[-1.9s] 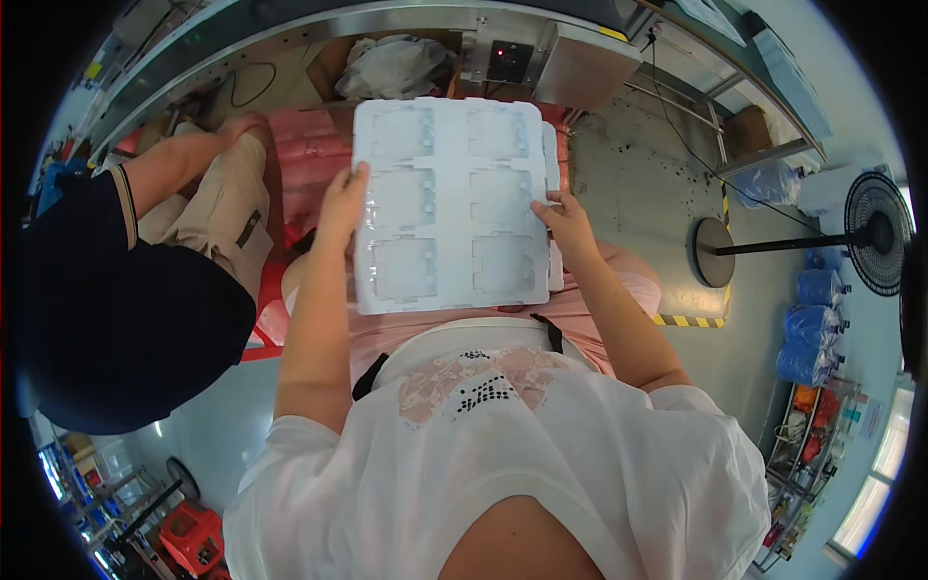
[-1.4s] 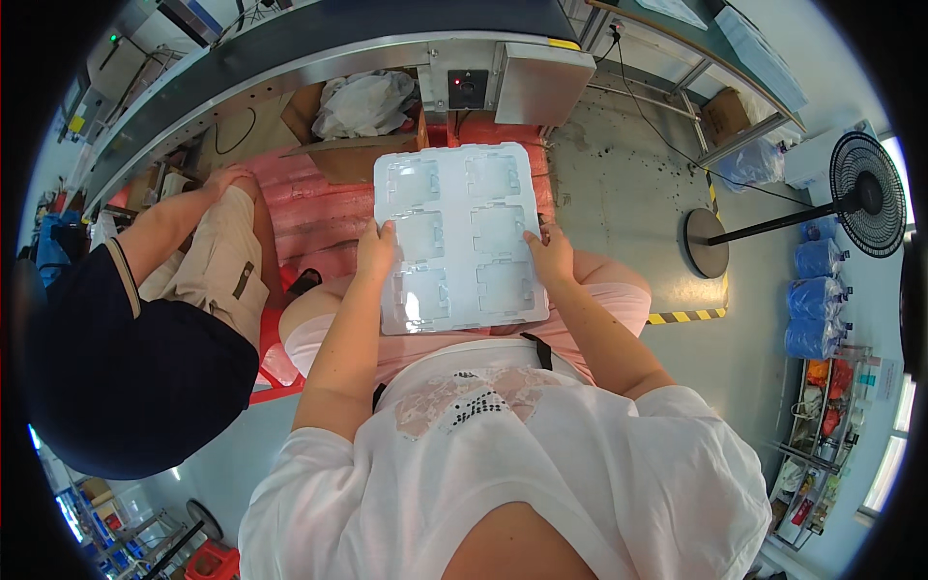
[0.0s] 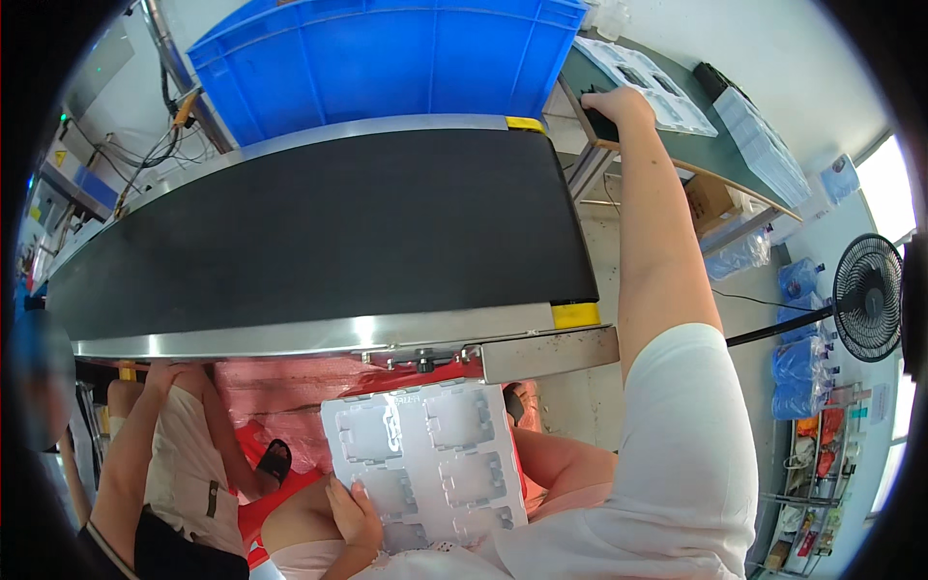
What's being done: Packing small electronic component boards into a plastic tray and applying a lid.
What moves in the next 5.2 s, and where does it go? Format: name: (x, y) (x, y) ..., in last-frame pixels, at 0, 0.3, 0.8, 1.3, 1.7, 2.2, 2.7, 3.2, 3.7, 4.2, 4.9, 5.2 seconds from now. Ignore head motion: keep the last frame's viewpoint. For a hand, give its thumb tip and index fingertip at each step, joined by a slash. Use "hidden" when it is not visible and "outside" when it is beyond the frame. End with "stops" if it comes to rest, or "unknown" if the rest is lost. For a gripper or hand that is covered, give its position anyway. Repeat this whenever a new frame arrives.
white six-pocket plastic tray: (426, 467) (431, 473) (435, 469) (424, 493) (439, 464) (440, 465) (444, 459) (438, 477) (426, 496) (439, 467) (433, 495) (433, 486)
black L-shaped battery: hidden hidden hidden hidden (374, 407) (374, 428) (380, 416) (374, 427) stops
black L-shaped battery: (594, 101) (641, 149) (537, 468) (377, 423) (467, 401) (470, 408) (466, 406) (415, 468) (435, 476) (481, 464) (471, 456) (475, 456)
left hand: (356, 486)/(333, 472) (360, 485)/(339, 475) (374, 489)/(343, 466) (372, 496)/(337, 471) (394, 419)/(392, 387) (360, 400)/(331, 388) (377, 392)/(364, 390) (348, 425)/(339, 424) (394, 490)/(347, 462) (398, 481)/(336, 443) (410, 515)/(376, 488) (396, 526)/(364, 503)
right hand: (587, 106)/(612, 107) (632, 143)/(649, 168) (536, 498)/(531, 437) (400, 443)/(363, 397) (478, 424)/(460, 376) (485, 427)/(463, 390) (481, 422)/(455, 385) (429, 483)/(397, 449) (447, 493)/(418, 460) (494, 478)/(469, 450) (481, 470)/(472, 431) (486, 473)/(481, 434)

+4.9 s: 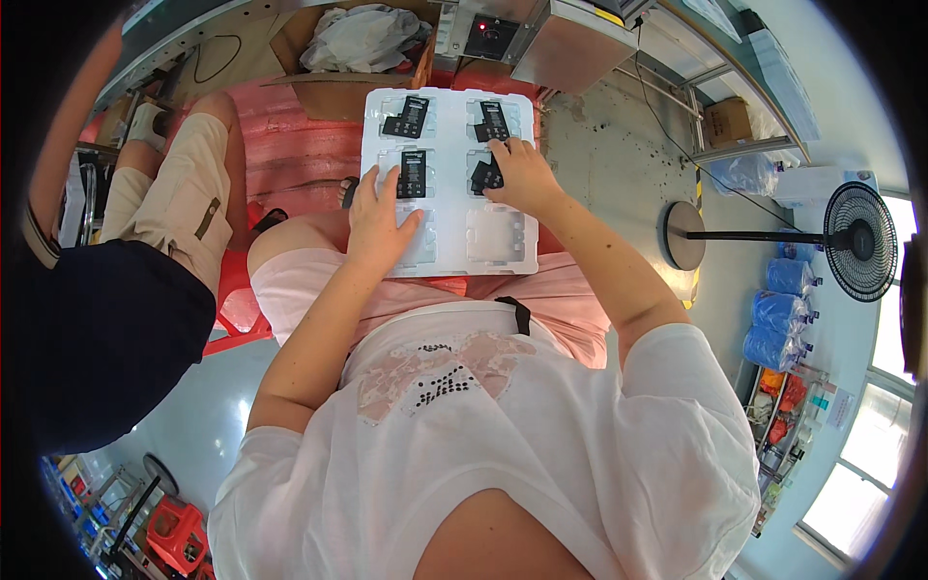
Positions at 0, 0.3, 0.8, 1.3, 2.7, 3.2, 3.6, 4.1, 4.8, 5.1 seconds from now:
black L-shaped battery: hidden hidden (487, 186) (473, 187) (407, 233) (412, 234) (413, 239) stops
black L-shaped battery: (487, 175) (491, 176) (502, 160) (530, 180) (497, 234) (497, 234) (497, 238) stops
left hand: (417, 214)/(395, 168) (396, 236)/(373, 197) (447, 212)/(435, 177) (456, 195)/(449, 178) (409, 222)/(387, 222) (405, 217)/(393, 217) (407, 232)/(391, 216) (397, 250)/(355, 213) (401, 244)/(368, 207) (398, 245)/(367, 208)
right hand: (494, 191)/(495, 147) (498, 195)/(503, 150) (496, 181)/(504, 140) (510, 203)/(532, 147) (502, 231)/(515, 230) (506, 229)/(512, 230) (503, 242)/(515, 235) (503, 171)/(509, 167) (510, 164)/(519, 170) (513, 168)/(518, 168)

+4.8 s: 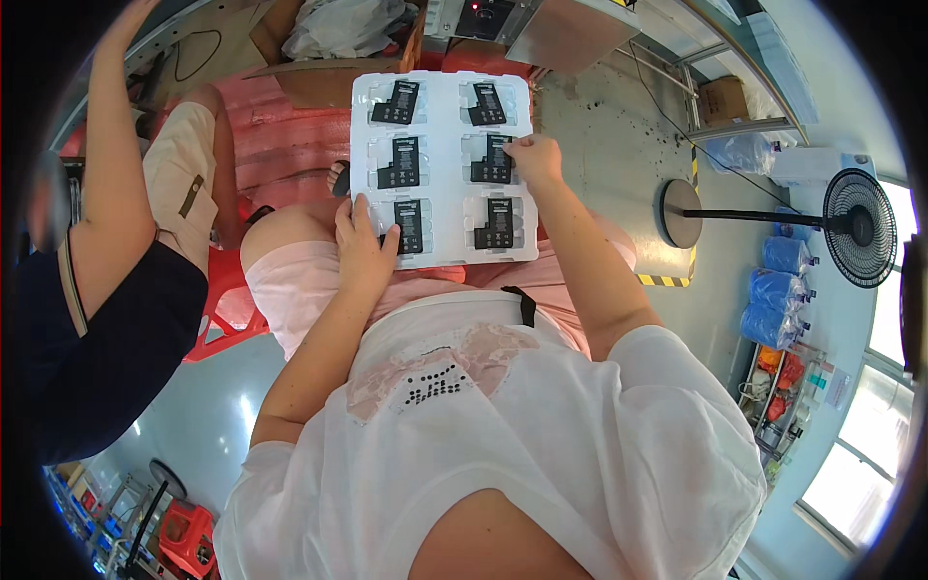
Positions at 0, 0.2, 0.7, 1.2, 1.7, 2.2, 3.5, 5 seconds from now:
left hand: (394, 231)/(358, 195) (391, 232)/(357, 195) (391, 233)/(358, 196) (391, 237)/(359, 199) (388, 175)/(362, 151) (400, 128)/(375, 130) (376, 238)/(344, 219) (380, 245)/(346, 219)
right hand: (502, 143)/(512, 150) (506, 147)/(511, 148) (504, 154)/(507, 142) (478, 100)/(496, 101) (493, 96)/(517, 103) (490, 108)/(511, 113) (488, 135)/(491, 107) (483, 128)/(476, 107)

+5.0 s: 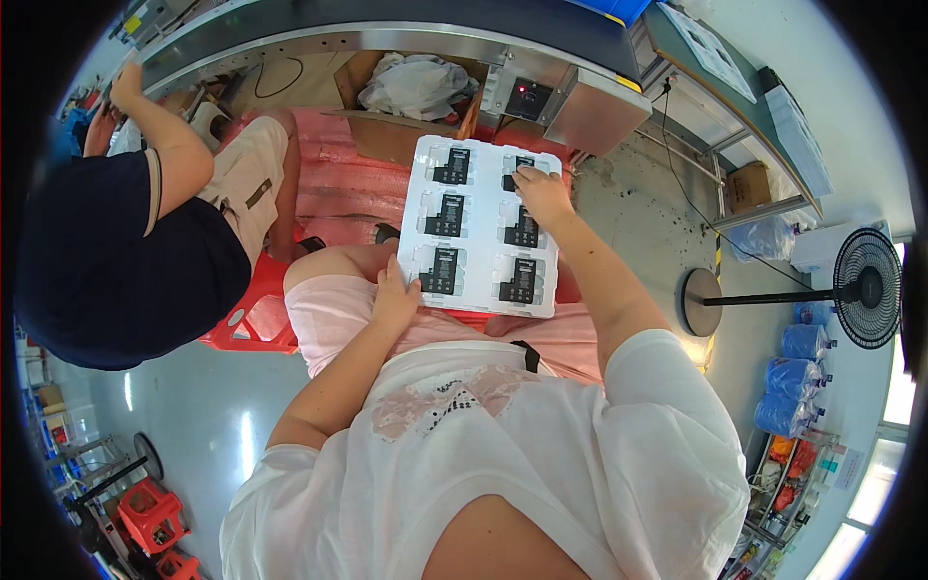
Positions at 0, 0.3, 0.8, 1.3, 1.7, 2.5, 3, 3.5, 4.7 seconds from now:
white six-pocket plastic tray: (481, 225) (483, 225) (482, 225) (482, 221) (483, 223) (479, 218) (480, 223) (480, 243) (453, 275)
left hand: (416, 283)/(391, 253) (419, 282)/(392, 253) (418, 283)/(392, 254) (418, 278)/(391, 250) (418, 280)/(390, 250) (412, 252)/(398, 253) (384, 217)/(385, 235) (414, 205)/(405, 192) (365, 231)/(372, 255)
right hand: (523, 196)/(519, 177) (532, 191)/(525, 172) (535, 200)/(532, 181) (537, 216)/(527, 188) (524, 200)/(511, 180) (533, 267)/(546, 267) (562, 238)/(534, 252) (557, 261)/(550, 287) (540, 280)/(497, 296)

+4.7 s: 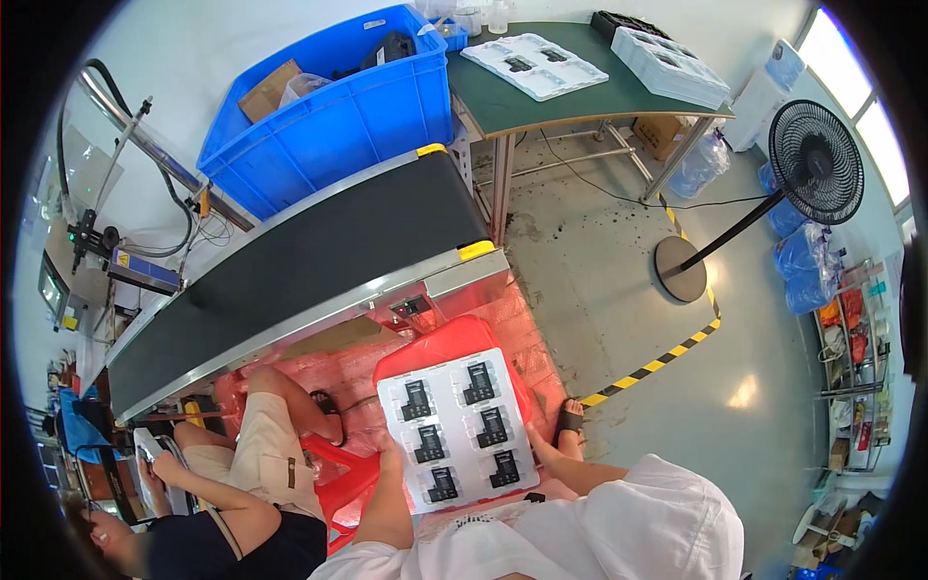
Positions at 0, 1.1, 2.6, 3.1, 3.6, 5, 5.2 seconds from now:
white six-pocket plastic tray: (457, 432) (671, 376) (545, 185) (536, 195) (535, 189) hidden hidden
white labelled tray with two batteries: (534, 64) (534, 64) (534, 64) (520, 61) (513, 65) (553, 139) (550, 145)
left hand: (372, 436)/(389, 442) (619, 328)/(620, 340) (463, 181)/(479, 197) (457, 191)/(461, 210) (461, 191)/(466, 211) (477, 141)/(487, 153) (477, 151)/(479, 168)
right hand: (520, 412)/(498, 435) (728, 386)/(700, 396) (600, 149)/(594, 184) (570, 71)/(584, 73) (563, 69)/(570, 74) (625, 146)/(631, 154) (613, 126)/(608, 134)

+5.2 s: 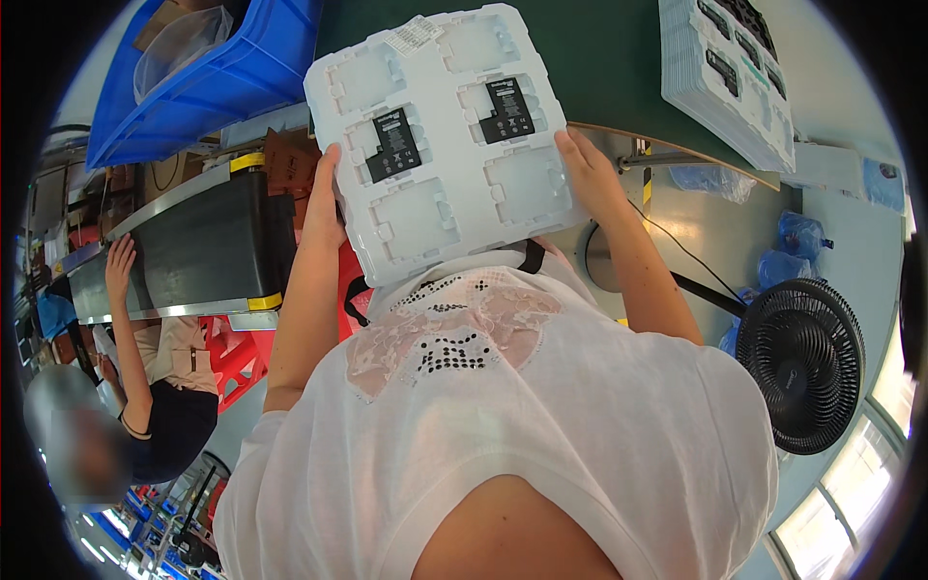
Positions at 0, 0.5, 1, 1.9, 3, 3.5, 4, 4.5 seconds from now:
stack of filled white trays: hidden hidden hidden (524, 153) hidden hidden (695, 95) (675, 99)
white labelled tray with two batteries: (442, 142) (445, 136) (440, 139) (531, 41) (553, 93) (657, 53) (752, 91) (739, 92)
left hand: (332, 146)/(355, 143) (334, 147)/(361, 142) (336, 164)/(373, 164) (494, 89)/(474, 129) (453, 86)/(445, 110) outside outside outside
right hand: (556, 140)/(556, 137) (555, 132)/(539, 134) (554, 149)/(535, 161) (568, 108)/(627, 110) (670, 113)/(629, 113) (759, 133)/(734, 131) (797, 159)/(777, 149) (783, 189)/(756, 178)

